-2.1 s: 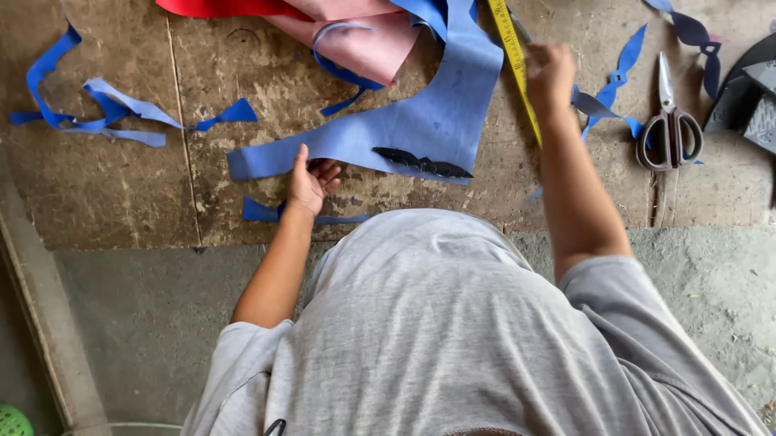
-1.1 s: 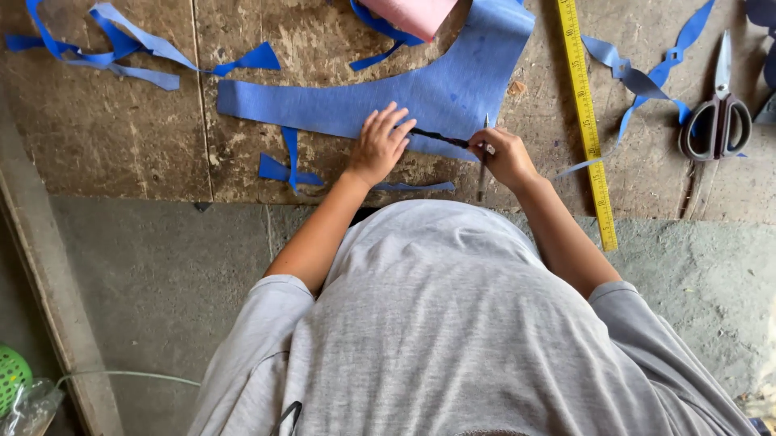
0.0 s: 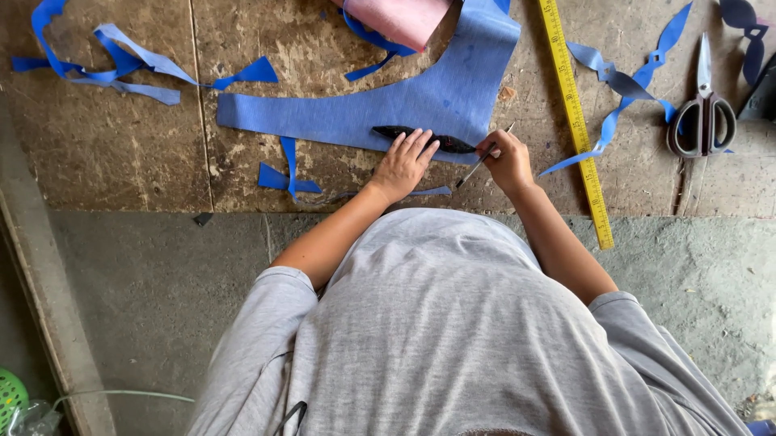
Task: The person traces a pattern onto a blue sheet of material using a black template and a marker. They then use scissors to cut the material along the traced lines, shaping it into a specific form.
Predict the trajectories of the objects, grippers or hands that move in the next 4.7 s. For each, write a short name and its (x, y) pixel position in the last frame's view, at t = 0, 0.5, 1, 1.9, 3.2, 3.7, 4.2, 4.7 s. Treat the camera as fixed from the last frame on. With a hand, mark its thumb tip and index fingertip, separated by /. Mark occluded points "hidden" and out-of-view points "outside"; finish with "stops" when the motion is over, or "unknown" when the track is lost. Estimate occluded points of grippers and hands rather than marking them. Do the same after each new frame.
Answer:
black bow-shaped template: (424, 138) (423, 138) (426, 138) (421, 141) (415, 143) (414, 142) (414, 139) (404, 138)
thin marker pen: (484, 156) (483, 155) (484, 156) (502, 127) (465, 145) (470, 141) (409, 108) (386, 113)
right hand: (475, 153)/(482, 147) (474, 152)/(480, 146) (476, 155)/(484, 147) (480, 109)/(462, 105) (450, 153)/(446, 141) (446, 144)/(447, 132) (397, 106)/(389, 110) (373, 115)/(372, 122)

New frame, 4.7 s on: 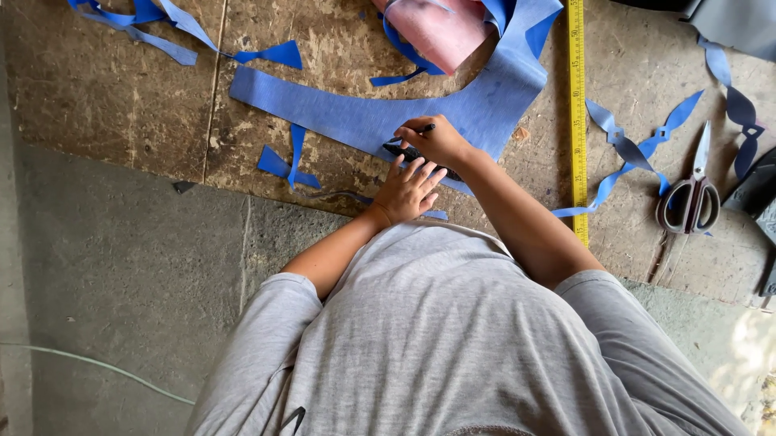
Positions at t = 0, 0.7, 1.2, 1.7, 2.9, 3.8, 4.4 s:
black bow-shaped template: (422, 160) (422, 160) (430, 164) (431, 166) (431, 162) (431, 164) (383, 168)
thin marker pen: (413, 133) (424, 140) (472, 159) (486, 180) (458, 176) (479, 171) (398, 128)
left hand: (435, 194)/(445, 170) (437, 195)/(447, 170) (438, 197)/(449, 173) (438, 195)/(452, 174) (419, 158)/(448, 167) (416, 183)/(423, 186) (379, 163)/(381, 135)
right hand: (400, 133)/(397, 139) (411, 138)/(412, 143) (459, 151)/(462, 162) (475, 170)/(477, 180) (451, 177)/(448, 179) (461, 190)/(465, 172) (384, 135)/(383, 129)

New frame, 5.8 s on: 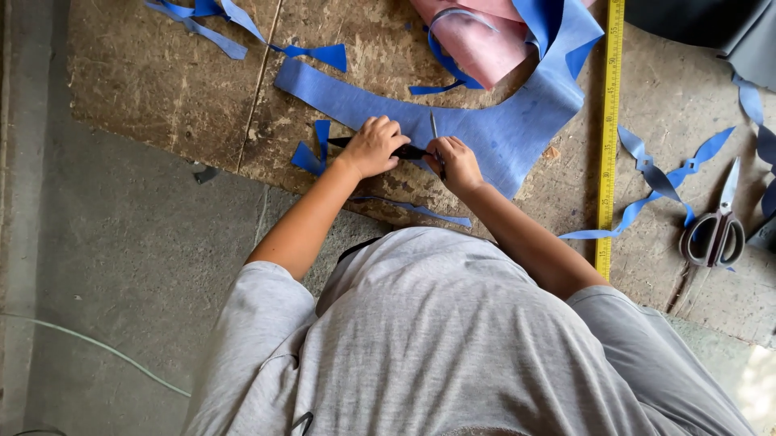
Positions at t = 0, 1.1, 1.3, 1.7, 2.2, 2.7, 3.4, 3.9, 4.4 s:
black bow-shaped template: (394, 149) (372, 128) (374, 127) (381, 116) (379, 121) (378, 123) (374, 126) stops
thin marker pen: (438, 145) (433, 134) (430, 137) (428, 135) (430, 133) (429, 133) (428, 136) (377, 90) (377, 99)
left hand: (396, 157)/(402, 144) (404, 140)/(399, 133) (405, 138)/(400, 132) (389, 136)/(397, 113) (391, 135)/(392, 116) (391, 135)/(390, 116) (387, 142)/(382, 124) (384, 143)/(382, 127) (382, 144)/(382, 131)
right hand: (426, 155)/(430, 150) (421, 145)/(421, 135) (417, 148)/(420, 138) (415, 147)/(420, 139) (418, 143)/(421, 136) (419, 142)/(422, 136) (418, 145)/(419, 140) (372, 89)/(360, 87) (368, 104)/(369, 115)

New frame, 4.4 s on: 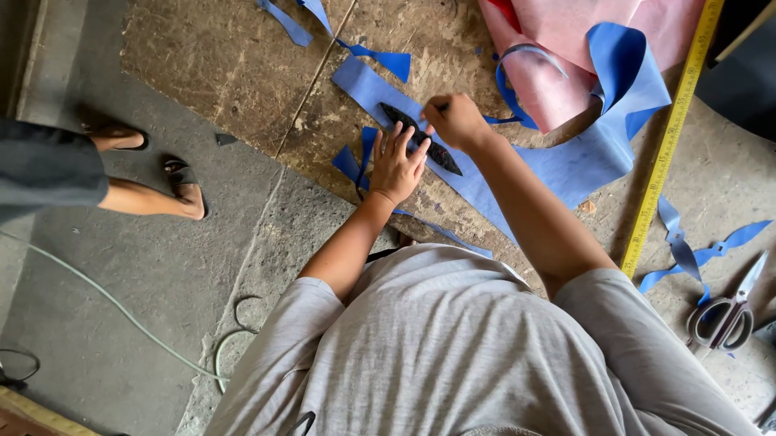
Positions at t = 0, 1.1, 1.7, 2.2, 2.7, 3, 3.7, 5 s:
large blue sheet: (546, 170) (546, 170) (546, 170) (546, 170) (546, 170) (546, 170) (524, 171) (716, 148)
black bow-shaped template: (421, 138) (429, 139) (410, 129) (414, 134) (424, 136) (429, 134) (563, 162) (729, 213)
thin marker pen: (436, 109) (502, 191) (416, 147) (434, 143) (457, 145) (508, 150) (543, 137) (711, 216)
dark-handled scissors: (737, 302) (737, 302) (737, 302) (737, 302) (737, 302) (737, 302) (737, 302) (766, 295)
left hand: (426, 153)/(430, 140) (431, 144)/(433, 141) (418, 141)/(432, 136) (416, 139)/(427, 136) (417, 135)/(429, 133) (423, 130)/(432, 126) (433, 154)/(429, 155) (595, 134)/(652, 71)
right hand: (427, 113)/(424, 123) (488, 183)/(480, 184) (403, 148)/(400, 137) (421, 148)/(419, 147) (447, 146)/(439, 148) (486, 147)/(477, 142) (569, 167)/(572, 170) (729, 310)/(772, 286)

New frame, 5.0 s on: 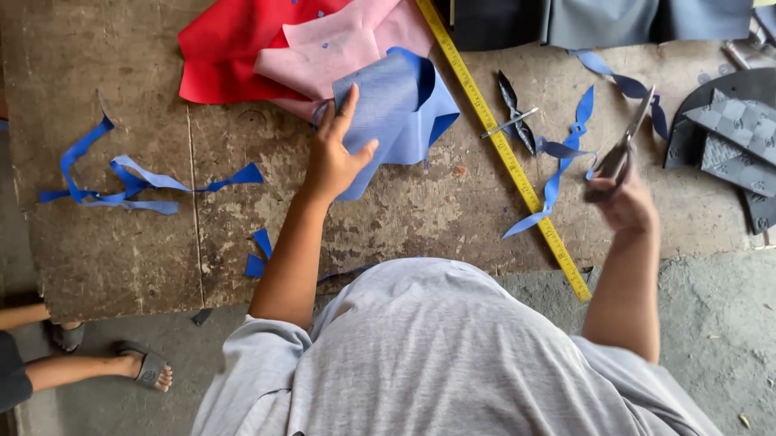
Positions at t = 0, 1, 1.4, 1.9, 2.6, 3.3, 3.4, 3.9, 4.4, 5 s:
large blue sheet: (388, 111) (347, 127) (358, 135) (391, 162) (391, 166) (400, 182) (395, 197) (391, 179) (383, 201) (378, 247)
dark-handled scissors: (623, 145) (440, 215) (444, 211) (453, 201) (454, 203) (464, 192) (464, 196) (454, 199) (460, 194) (489, 182)
left hand: (375, 140)/(353, 88) (358, 112)/(288, 51) (381, 135)/(326, 68) (410, 170)/(376, 99) (414, 180)/(382, 108) (431, 233)/(425, 170) (434, 238)/(413, 159) (412, 156)/(372, 90) (425, 193)/(401, 125) (416, 226)/(421, 162)
right hand: (595, 178)/(613, 138) (443, 244)/(418, 225) (435, 231)/(435, 242) (438, 217)/(429, 209) (435, 229)/(436, 203) (450, 205)/(448, 210) (449, 210)/(447, 211) (440, 221)/(442, 210) (446, 213)/(443, 212) (471, 203)/(462, 191)

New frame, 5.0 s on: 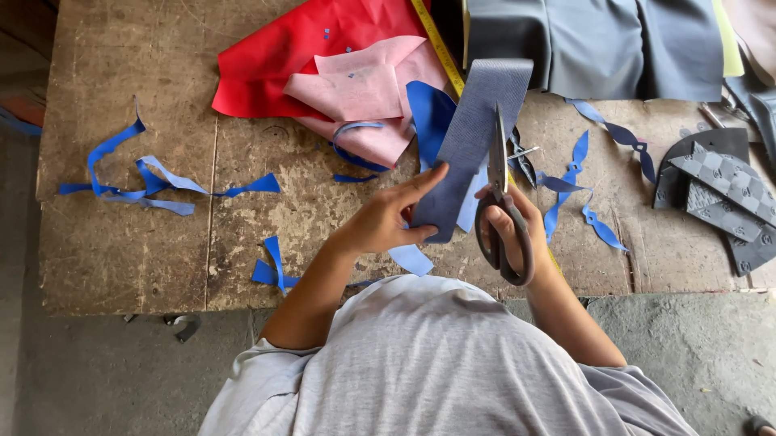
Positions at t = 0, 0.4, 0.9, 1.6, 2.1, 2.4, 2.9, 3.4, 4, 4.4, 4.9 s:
dark-handled scissors: (501, 196) (487, 205) (490, 203) (452, 232) (452, 232) (452, 228) (462, 235) (464, 231) (472, 212) (486, 192) (478, 181)
narrow blue strip: (473, 145) (435, 162) (401, 176) (416, 163) (423, 163) (420, 162) (438, 181) (437, 186) (447, 184) (440, 189) (450, 266)
left hand: (435, 227)/(448, 164) (415, 182)/(415, 148) (399, 179)/(405, 158) (414, 194)/(406, 140) (417, 196)/(413, 145) (418, 193)/(411, 143) (440, 188)/(419, 154) (434, 190)/(420, 150) (438, 203)/(437, 163) (433, 196)/(417, 142) (439, 267)/(474, 240)
right hand: (489, 207)/(478, 199) (478, 238)/(467, 217) (486, 217)/(468, 210) (443, 271)/(438, 231) (444, 269)/(439, 236) (444, 266)/(440, 233) (448, 258)/(435, 206) (453, 257)/(437, 218) (460, 242)/(455, 212) (445, 234)/(466, 183) (466, 208)/(469, 169)

